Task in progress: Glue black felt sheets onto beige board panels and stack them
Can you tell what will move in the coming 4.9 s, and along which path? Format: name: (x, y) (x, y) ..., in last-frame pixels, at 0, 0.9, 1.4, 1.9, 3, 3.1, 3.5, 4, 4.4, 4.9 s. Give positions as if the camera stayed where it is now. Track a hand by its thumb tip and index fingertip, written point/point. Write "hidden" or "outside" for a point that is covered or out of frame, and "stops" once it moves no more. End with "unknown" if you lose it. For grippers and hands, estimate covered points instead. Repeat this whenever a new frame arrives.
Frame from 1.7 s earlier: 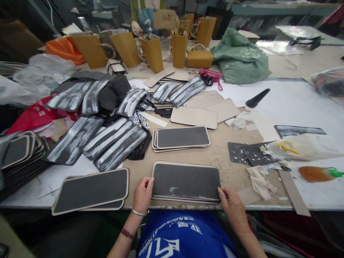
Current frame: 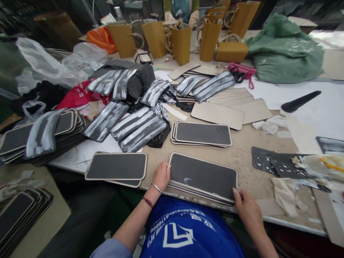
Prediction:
black felt sheet with white smudge: (203, 177) (201, 175) (201, 175) (201, 175) (211, 179) (211, 178) (210, 178) (207, 175) (199, 175) (197, 171)
left hand: (168, 166)/(169, 170) (168, 166)/(168, 170) (169, 167)/(168, 171) (169, 166)/(168, 170) (207, 179)/(206, 164) (212, 180)/(211, 164) (210, 181)/(210, 166) (205, 176)/(203, 161) (186, 164)/(178, 151) (187, 163)/(180, 150)
right hand: (234, 190)/(237, 199) (233, 190)/(235, 197) (235, 191)/(234, 197) (234, 191)/(235, 197) (233, 191)/(235, 200) (232, 192)/(235, 201) (234, 192)/(238, 201) (211, 173)/(216, 161) (210, 174)/(216, 162) (203, 171)/(209, 158)

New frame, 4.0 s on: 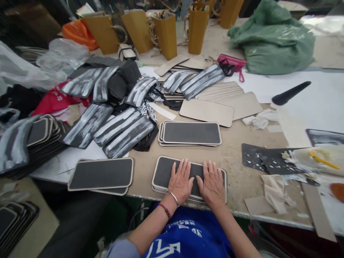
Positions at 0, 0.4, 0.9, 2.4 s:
black felt sheet with white smudge: (195, 178) (187, 178) (184, 174) (186, 180)
beige board panel: (195, 178) (195, 178) (195, 178) (181, 182)
left hand: (193, 178)/(191, 163) (174, 167)/(165, 154) (175, 166)/(167, 152) (156, 177)/(155, 172)
right hand: (199, 175)/(205, 162) (199, 176)/(204, 163) (191, 173)/(197, 159) (220, 186)/(224, 177)

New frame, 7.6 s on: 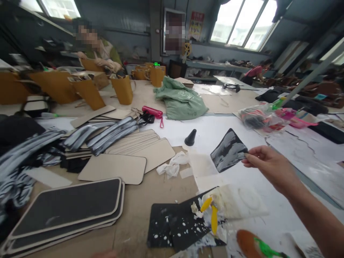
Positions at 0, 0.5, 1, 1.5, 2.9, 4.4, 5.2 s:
glue-streaked black felt sheet: (229, 150) (34, 230) hidden hidden outside outside outside
right hand: (244, 156)/(249, 154) outside outside outside outside outside outside

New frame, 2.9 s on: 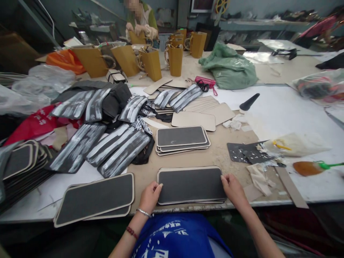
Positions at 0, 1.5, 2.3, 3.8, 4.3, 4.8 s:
left hand: (161, 185)/(158, 193) (162, 184)/(160, 193) (163, 184)/(160, 192) (163, 185)/(160, 193) (163, 184)/(160, 192) (189, 187)/(183, 175)
right hand: (222, 176)/(224, 182) (221, 175)/(223, 180) (221, 176)/(223, 180) (222, 175)/(224, 180) (201, 175)/(203, 162) (198, 177)/(198, 165)

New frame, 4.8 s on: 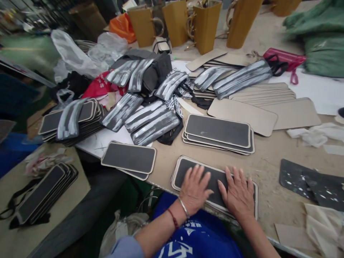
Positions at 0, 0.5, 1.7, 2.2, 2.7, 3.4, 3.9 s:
glue-streaked black felt sheet: (214, 185) (214, 185) (214, 187) (213, 188) (203, 186) (209, 180) (215, 165)
beige board panel: (214, 185) (214, 185) (216, 188) (213, 190) (201, 186) (209, 181) (217, 165)
left hand: (208, 189)/(206, 173) (204, 177)/(197, 160) (182, 171)/(180, 159) (175, 165)/(174, 158) (168, 157)/(170, 160) (177, 165)/(179, 162) (191, 152)/(190, 150)
right hand: (222, 182)/(227, 170) (222, 182)/(227, 169) (258, 204)/(257, 194) unknown

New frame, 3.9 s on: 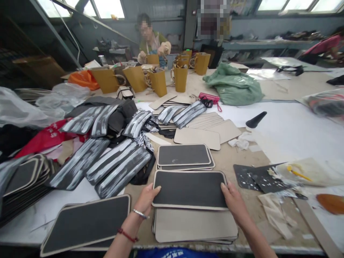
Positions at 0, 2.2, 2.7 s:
glue-streaked black felt sheet: (190, 189) (195, 153) (195, 153)
beige board panel: (190, 189) (195, 153) (195, 153)
right hand: (221, 183)/(220, 185) (195, 119)/(195, 122) (193, 113)/(195, 115)

